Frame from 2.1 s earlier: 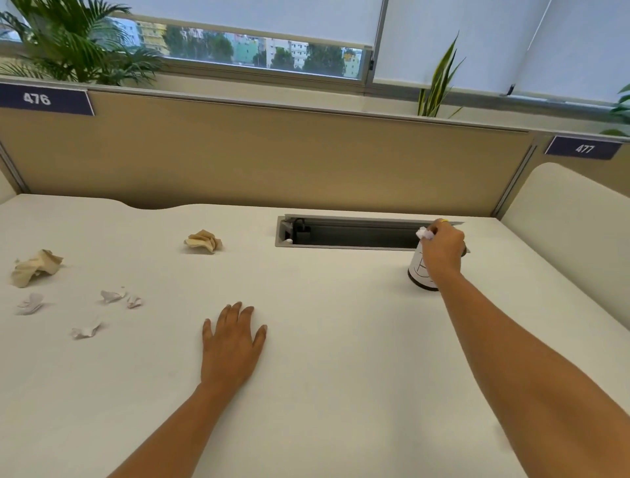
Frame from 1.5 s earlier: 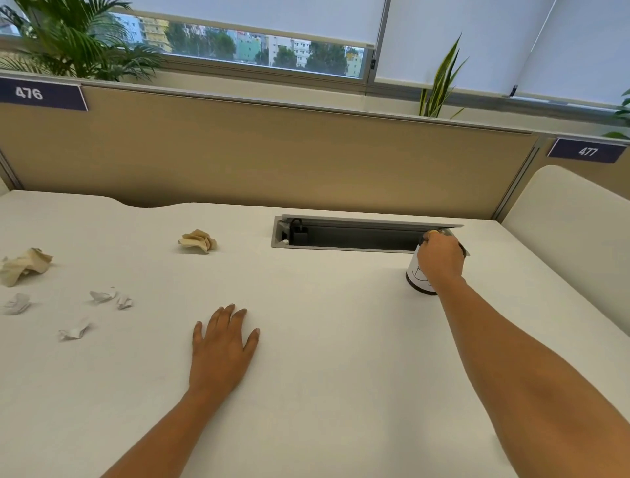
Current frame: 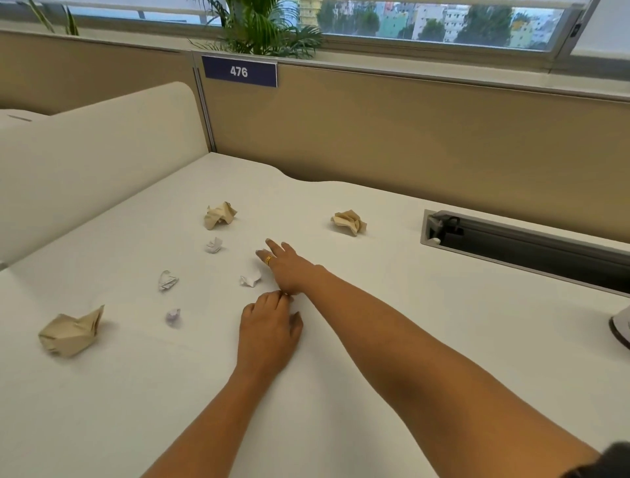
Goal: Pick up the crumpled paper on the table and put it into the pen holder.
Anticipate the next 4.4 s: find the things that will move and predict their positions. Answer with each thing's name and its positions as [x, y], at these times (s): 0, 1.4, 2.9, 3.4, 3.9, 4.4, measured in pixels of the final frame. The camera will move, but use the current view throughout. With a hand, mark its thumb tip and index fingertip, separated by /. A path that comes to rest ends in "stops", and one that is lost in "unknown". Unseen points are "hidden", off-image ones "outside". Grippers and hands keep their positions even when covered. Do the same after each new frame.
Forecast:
small white crumpled paper: [250, 281] [341, 307] [485, 329] outside outside hidden
left hand: [293, 316]/[289, 312] [338, 306]/[345, 296] [492, 324]/[485, 325] outside outside [500, 342]/[498, 329]
right hand: [288, 275]/[260, 248] [397, 320]/[392, 319] outside [623, 394]/outside [625, 397]/outside [613, 390]/[607, 393]

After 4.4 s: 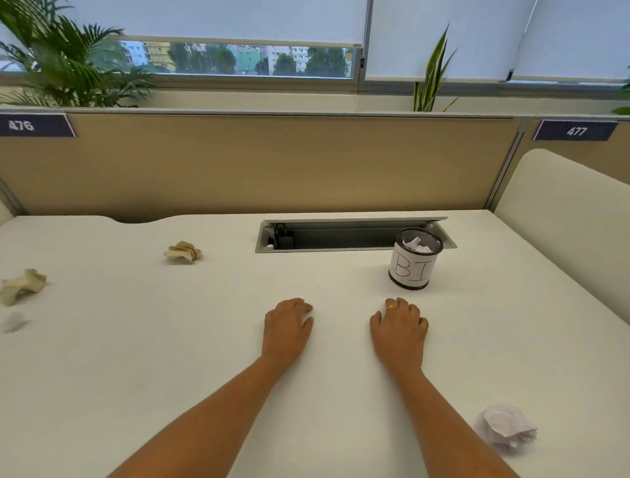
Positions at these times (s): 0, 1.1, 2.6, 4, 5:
small white crumpled paper scraps: outside outside hidden [259, 351] [376, 257]
small white crumpled paper: [12, 322] [12, 322] hidden [354, 302] [441, 242]
left hand: [309, 314]/[311, 304] outside outside [257, 347]/[259, 344] [376, 255]/[372, 251]
right hand: [382, 319]/[388, 322] [104, 383]/[118, 357] [22, 362]/[27, 361] [356, 302]/[354, 299] [445, 242]/[442, 238]

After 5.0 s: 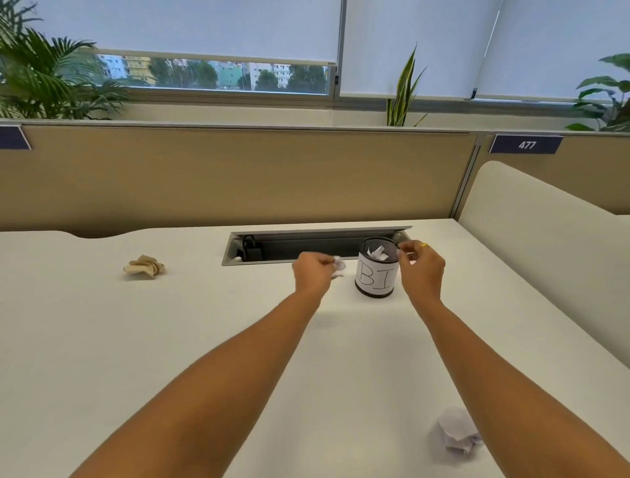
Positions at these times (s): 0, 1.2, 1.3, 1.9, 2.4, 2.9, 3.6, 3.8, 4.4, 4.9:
large white crumpled paper: [460, 431] hidden hidden hidden [464, 462] [408, 394] [395, 305] [392, 286] [385, 239] [373, 254]
left hand: [337, 264]/[334, 260] [353, 314]/[353, 308] [346, 336]/[346, 327] [338, 369]/[333, 348] [337, 372]/[333, 350] [326, 363]/[317, 343] [298, 327]/[287, 312] [298, 319]/[286, 305] [296, 312]/[285, 299] [296, 313]/[285, 300]
right hand: [404, 250]/[401, 246] [413, 334]/[407, 329] [423, 351]/[418, 347] [461, 455]/[466, 453] [453, 462]/outside [382, 371]/[415, 422] [358, 300]/[382, 337] [354, 286]/[361, 317] [395, 240]/[392, 223] [371, 252]/[379, 246]

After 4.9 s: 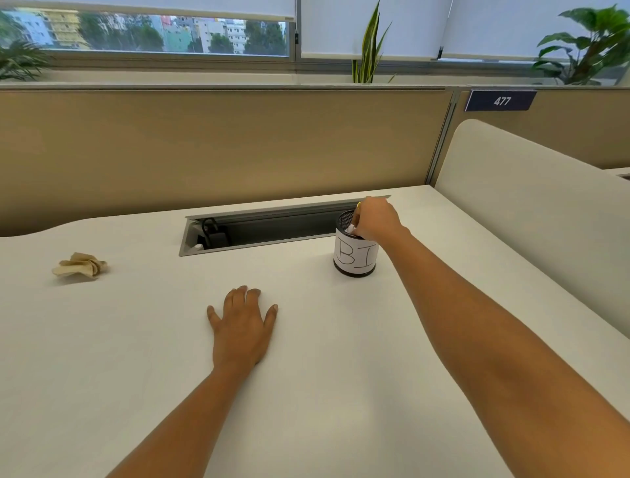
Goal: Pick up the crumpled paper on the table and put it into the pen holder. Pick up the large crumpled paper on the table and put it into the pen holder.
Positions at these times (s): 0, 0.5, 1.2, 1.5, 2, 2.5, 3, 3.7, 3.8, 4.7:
brown crumpled paper: [80, 266] [80, 266] [80, 266] [80, 266] [80, 266] [80, 266] [80, 266] [84, 285] [94, 289] [263, 294]
left hand: [270, 303]/[257, 289] [271, 303]/[257, 288] [274, 302]/[257, 290] [267, 314]/[255, 293] [219, 338]/[204, 314] [64, 333]/[44, 317] [48, 328]/[30, 312] [45, 334]/[27, 320] [48, 340]/[34, 327] [227, 350]/[216, 323]
right hand: [350, 228]/[358, 220] [356, 226]/[360, 226] [358, 223]/[360, 219] [365, 206]/[357, 210] [260, 304]/[252, 301] [132, 309]/[132, 296] [70, 291]/[67, 263] [99, 280]/[96, 276] [117, 286]/[106, 277] [266, 297]/[260, 279]

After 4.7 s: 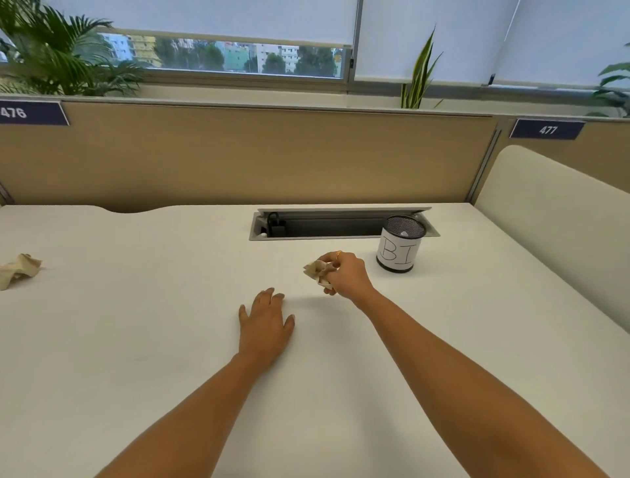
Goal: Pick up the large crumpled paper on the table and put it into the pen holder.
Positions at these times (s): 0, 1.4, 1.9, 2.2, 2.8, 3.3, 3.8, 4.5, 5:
brown crumpled paper: [320, 272] hidden hidden hidden hidden [398, 231] stops
left hand: [290, 311]/[282, 291] [329, 290]/[320, 276] [330, 290]/[320, 276] [329, 290]/[320, 276] [330, 290]/[320, 276] [324, 304]/[316, 284] [222, 332]/[208, 312] [10, 328]/outside [6, 318]/outside
right hand: [324, 274]/[319, 261] [408, 223]/[405, 221] [392, 220]/[394, 231] [388, 221]/[393, 228] [386, 229]/[390, 234] [345, 304]/[350, 286] [255, 337]/[268, 311] [46, 333]/[67, 302] outside

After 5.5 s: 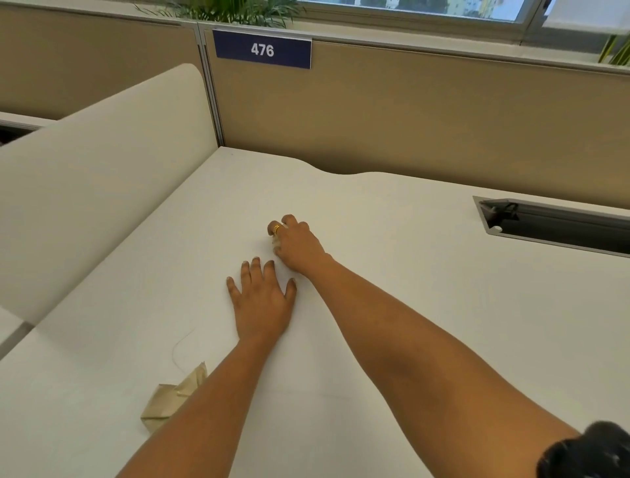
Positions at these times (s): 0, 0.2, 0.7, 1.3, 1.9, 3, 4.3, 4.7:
brown crumpled paper: [277, 238] [294, 245] [375, 272] [564, 311] outside hidden outside outside
left hand: [290, 277]/[268, 263] [289, 280]/[269, 263] [313, 311]/[296, 290] [499, 353]/[470, 324] [615, 348]/[583, 320] outside/[566, 319] outside/[547, 344] [503, 459]/[422, 384]
right hand: [280, 242]/[273, 229] [299, 247]/[290, 242] [367, 278]/[366, 269] [569, 316]/[551, 316] outside outside outside [495, 395]/[483, 354]

